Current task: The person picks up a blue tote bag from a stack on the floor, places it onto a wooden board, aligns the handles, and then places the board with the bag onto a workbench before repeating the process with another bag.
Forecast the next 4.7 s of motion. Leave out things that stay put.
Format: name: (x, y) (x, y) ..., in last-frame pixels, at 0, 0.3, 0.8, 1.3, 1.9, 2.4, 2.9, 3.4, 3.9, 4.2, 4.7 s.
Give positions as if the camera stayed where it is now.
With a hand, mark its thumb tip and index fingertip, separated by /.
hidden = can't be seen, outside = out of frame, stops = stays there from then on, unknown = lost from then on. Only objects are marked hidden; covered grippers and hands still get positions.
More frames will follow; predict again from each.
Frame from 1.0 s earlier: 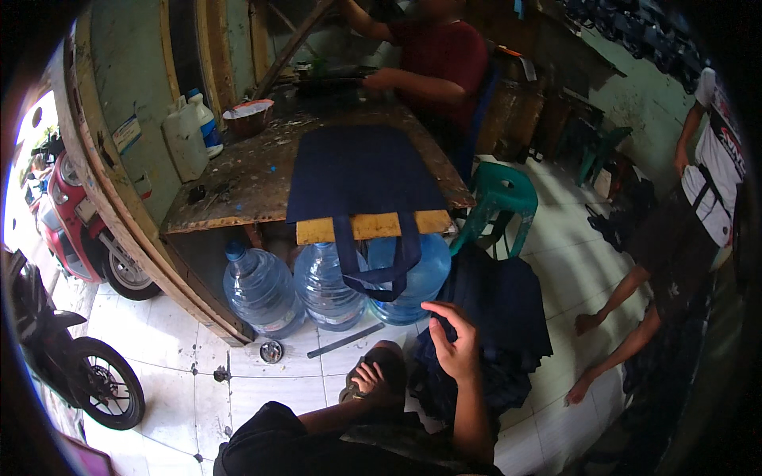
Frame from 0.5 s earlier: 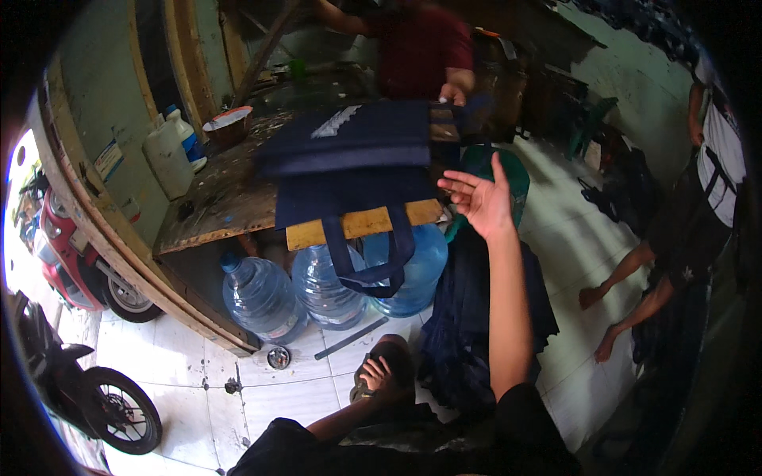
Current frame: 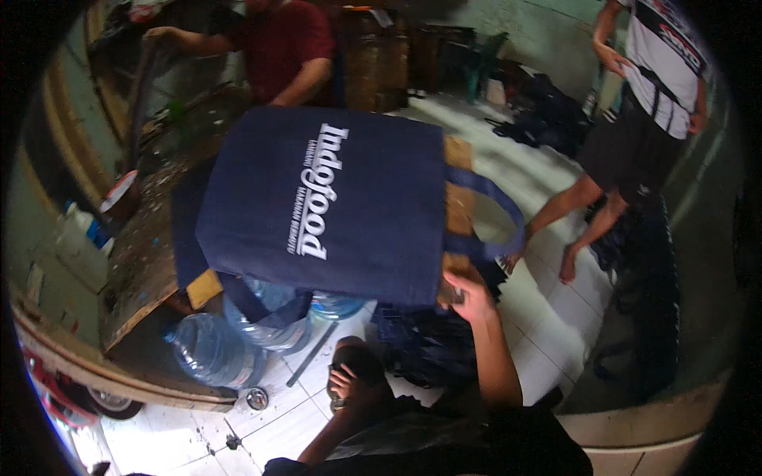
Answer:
navy tote bag with white logo: (327, 202) (517, 226) (615, 214) hidden hidden hidden hidden hidden hidden hidden hidden
brown board with green print: (457, 214) (609, 292) (637, 309) (638, 313) (574, 345) (499, 339) (490, 335) (491, 322) (445, 357) (437, 371) (421, 397)
plain navy tote bag: (431, 276) (431, 276) (457, 256) (455, 255) (445, 244) (444, 253) (436, 251) (443, 254) (442, 259) (439, 265) (413, 267)
left hand: (375, 378)/(347, 363) (390, 358)/(383, 350) (453, 319)/(460, 299) (440, 311)/(447, 306) (435, 231)/(436, 248) (431, 279)/(429, 280) (407, 288)/(402, 295) (418, 288)/(415, 293) (387, 295)/(380, 287) (374, 319)/(376, 306) (329, 396)/(326, 364)
right hand: (457, 272)/(451, 268) (552, 346)/(557, 334) (621, 345)/(620, 333) (613, 416)/(617, 403) (627, 438)/(629, 424) (557, 380)/(553, 374) (546, 376)/(544, 370) (482, 367)/(483, 363) (538, 316)/(532, 323) (502, 310)/(501, 313) (499, 364)/(499, 347)

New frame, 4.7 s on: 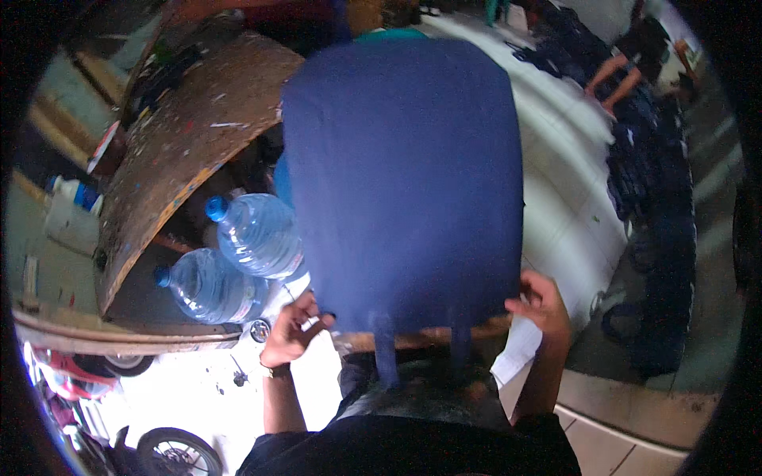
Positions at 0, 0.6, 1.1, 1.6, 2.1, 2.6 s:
brown board with green print: (417, 337) (251, 137) (251, 137) (251, 137) (251, 137) hidden
navy tote bag: (165, 68) (165, 68) (165, 68) (222, 124) (599, 135) (554, 189)
yellow wooden board: hidden hidden hidden (328, 65) (617, 272) (619, 324)
plain navy tote bag: (405, 184) (190, 134) (190, 134) (190, 134) (190, 134) hidden
left hand: (314, 337)/(311, 300) (186, 232)/(162, 204) (195, 232)/(182, 223) (297, 220)/(306, 194) (542, 160)/(544, 163) (549, 194)/(541, 187)
right hand: (504, 307)/(506, 286) (297, 132)/(297, 110) (303, 96)/(295, 96) (341, 105)/(336, 105) (584, 342)/(591, 338) (567, 414)/(583, 412)

